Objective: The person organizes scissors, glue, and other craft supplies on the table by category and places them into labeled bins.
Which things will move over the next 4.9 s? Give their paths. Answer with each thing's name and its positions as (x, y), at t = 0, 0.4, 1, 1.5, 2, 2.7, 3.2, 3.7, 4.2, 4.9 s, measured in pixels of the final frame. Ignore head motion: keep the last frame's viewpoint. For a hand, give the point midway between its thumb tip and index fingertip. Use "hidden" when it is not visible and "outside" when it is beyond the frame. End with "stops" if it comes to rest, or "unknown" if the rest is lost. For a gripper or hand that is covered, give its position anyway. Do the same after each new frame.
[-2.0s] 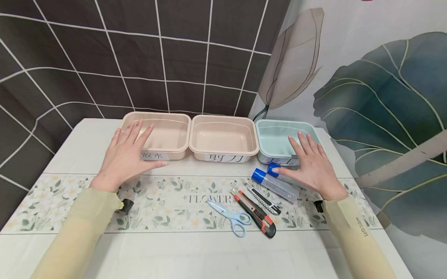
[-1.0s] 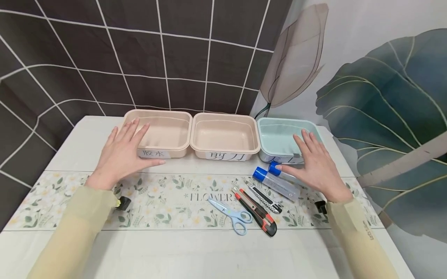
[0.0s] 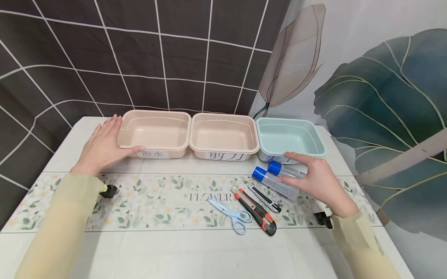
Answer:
clear glue bottle with blue cap: (275, 184) (275, 184) (275, 184) (274, 183) (274, 183) (272, 170) (248, 154) (217, 144) (193, 139) (153, 126)
right hand: (285, 167) (282, 179) (283, 185) (282, 186) (282, 186) (281, 175) (257, 159) (227, 147) (202, 141) (162, 129)

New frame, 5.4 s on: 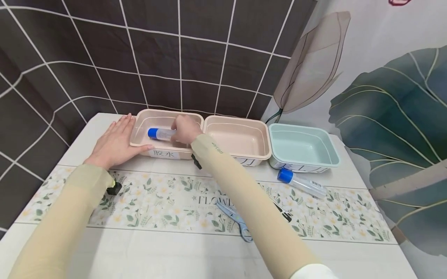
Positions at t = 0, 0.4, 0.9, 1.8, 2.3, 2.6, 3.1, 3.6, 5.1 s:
right hand: (174, 134) (177, 127) (181, 115) (215, 124) (237, 136) (250, 142) (272, 147) (286, 153) (321, 170)

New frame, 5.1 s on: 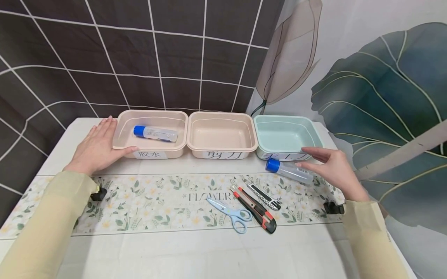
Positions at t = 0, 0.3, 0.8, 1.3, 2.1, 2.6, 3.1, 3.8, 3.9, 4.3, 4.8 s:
clear glue bottle with blue cap: (289, 171) (289, 171) (289, 171) (289, 171) (286, 171) (277, 168) (263, 161) (246, 148) (244, 147) (230, 144) (216, 139)
right hand: (305, 158) (307, 162) (300, 170) (295, 173) (294, 174) (284, 171) (270, 163) (253, 151) (250, 150) (238, 147) (224, 142)

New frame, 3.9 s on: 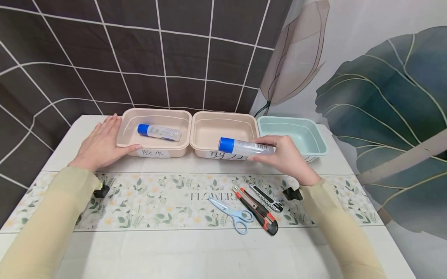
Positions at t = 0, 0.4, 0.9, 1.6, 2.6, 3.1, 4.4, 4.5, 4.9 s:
clear glue bottle with blue cap: (247, 148) (234, 145) (220, 140) (185, 137) (155, 134) (156, 139) (151, 142) stops
right hand: (254, 151) (242, 147) (227, 142) (193, 138) (162, 133) (160, 136) (174, 117) (178, 119) (195, 128)

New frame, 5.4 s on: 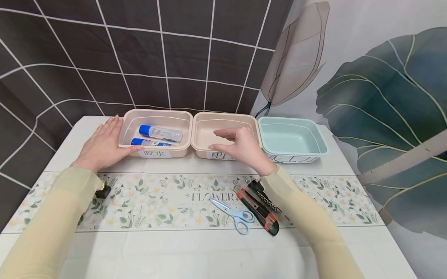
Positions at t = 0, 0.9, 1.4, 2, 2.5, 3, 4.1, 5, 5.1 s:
light blue scissors: (234, 214) (234, 214) (234, 214) (234, 214) (234, 214) (233, 212) (215, 195) stops
right hand: (215, 139) (246, 158) (254, 167) (244, 193) (239, 211) (238, 220) (221, 202) (225, 206) (225, 205)

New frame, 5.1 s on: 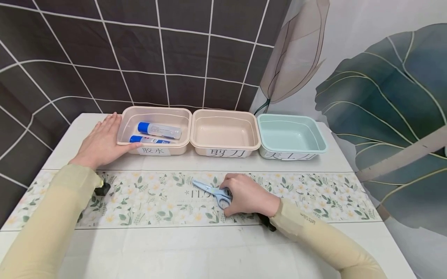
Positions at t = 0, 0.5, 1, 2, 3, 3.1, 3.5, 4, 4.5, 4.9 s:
light blue scissors: (216, 192) (221, 172) (234, 137) (229, 112) (222, 136) stops
right hand: (225, 202) (229, 180) (244, 148) (237, 120) (231, 121) (231, 118) (237, 115) (245, 125) (254, 138) (261, 149)

